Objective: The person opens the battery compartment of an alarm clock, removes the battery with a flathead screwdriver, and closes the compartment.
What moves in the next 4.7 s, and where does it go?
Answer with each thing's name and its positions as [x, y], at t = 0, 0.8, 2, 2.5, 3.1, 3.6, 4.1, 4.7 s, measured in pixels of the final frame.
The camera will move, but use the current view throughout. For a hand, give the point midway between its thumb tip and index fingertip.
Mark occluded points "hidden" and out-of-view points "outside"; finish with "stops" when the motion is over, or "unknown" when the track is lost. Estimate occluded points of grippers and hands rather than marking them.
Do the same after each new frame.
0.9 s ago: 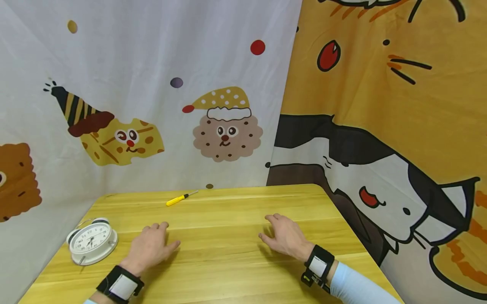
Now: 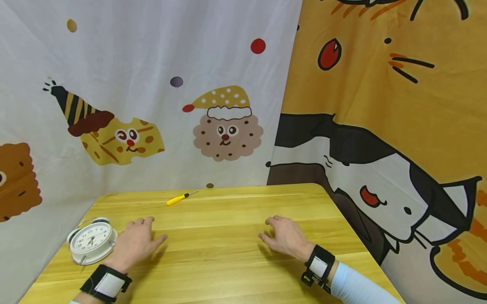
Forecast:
left hand: [159, 229] [145, 224] [112, 227] [103, 233] [102, 236] [101, 235] [94, 232] [87, 236]

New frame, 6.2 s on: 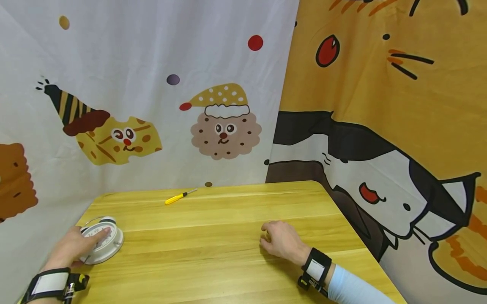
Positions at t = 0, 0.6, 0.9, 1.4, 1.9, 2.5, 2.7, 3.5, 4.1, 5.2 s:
white twin-bell alarm clock: [100, 241] [109, 240] [113, 240] [118, 240] [128, 239] [139, 240] [144, 239] [155, 237] [164, 235] [179, 236]
left hand: [93, 236] [103, 235] [106, 233] [111, 233] [124, 231] [136, 230] [139, 229] [153, 226] [163, 224] [180, 224]
right hand: [264, 237] [262, 236] [259, 237] [254, 237] [254, 236] [252, 235] [253, 234] [254, 233] [254, 233] [244, 233]

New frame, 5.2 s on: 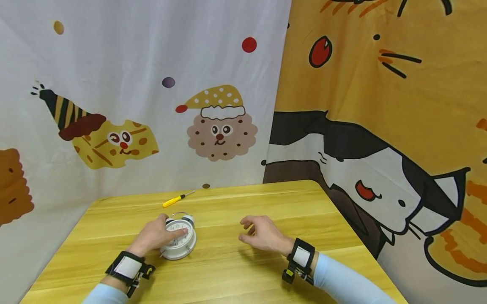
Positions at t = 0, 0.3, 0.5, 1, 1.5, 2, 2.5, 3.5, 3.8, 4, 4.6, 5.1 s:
white twin-bell alarm clock: [177, 237] [183, 238] [187, 237] [194, 238] [203, 238] [211, 238] [218, 237] [224, 238] stops
left hand: [177, 226] [183, 226] [187, 226] [194, 226] [204, 226] [211, 225] [218, 226] [227, 229] [226, 244] [223, 250] [222, 245] [222, 244]
right hand: [242, 233] [241, 233] [241, 233] [236, 234] [234, 235] [233, 236] [232, 238] [234, 245] [235, 243] [234, 242] stops

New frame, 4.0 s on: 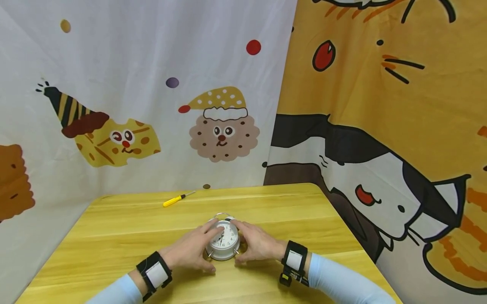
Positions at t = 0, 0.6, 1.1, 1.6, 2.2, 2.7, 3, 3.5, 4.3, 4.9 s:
white twin-bell alarm clock: [223, 239] [222, 239] [223, 239] [223, 241] [224, 240] [223, 240] [224, 234] stops
left hand: [223, 251] [221, 245] [222, 244] [223, 242] [222, 234] [225, 245] [223, 238] [224, 229] [225, 220] [226, 222]
right hand: [234, 243] [231, 242] [231, 241] [229, 245] [231, 242] [230, 242] [232, 238] [232, 230] [233, 222] [233, 224]

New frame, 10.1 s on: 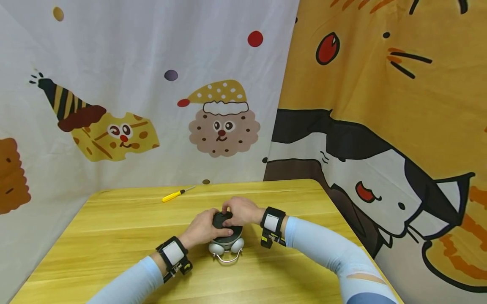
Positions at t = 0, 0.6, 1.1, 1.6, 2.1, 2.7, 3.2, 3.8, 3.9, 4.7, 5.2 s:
right hand: [226, 221] [226, 222] [226, 223] [226, 222] [226, 222] [224, 221] [225, 218] [225, 219] [225, 218] [227, 213] [230, 209]

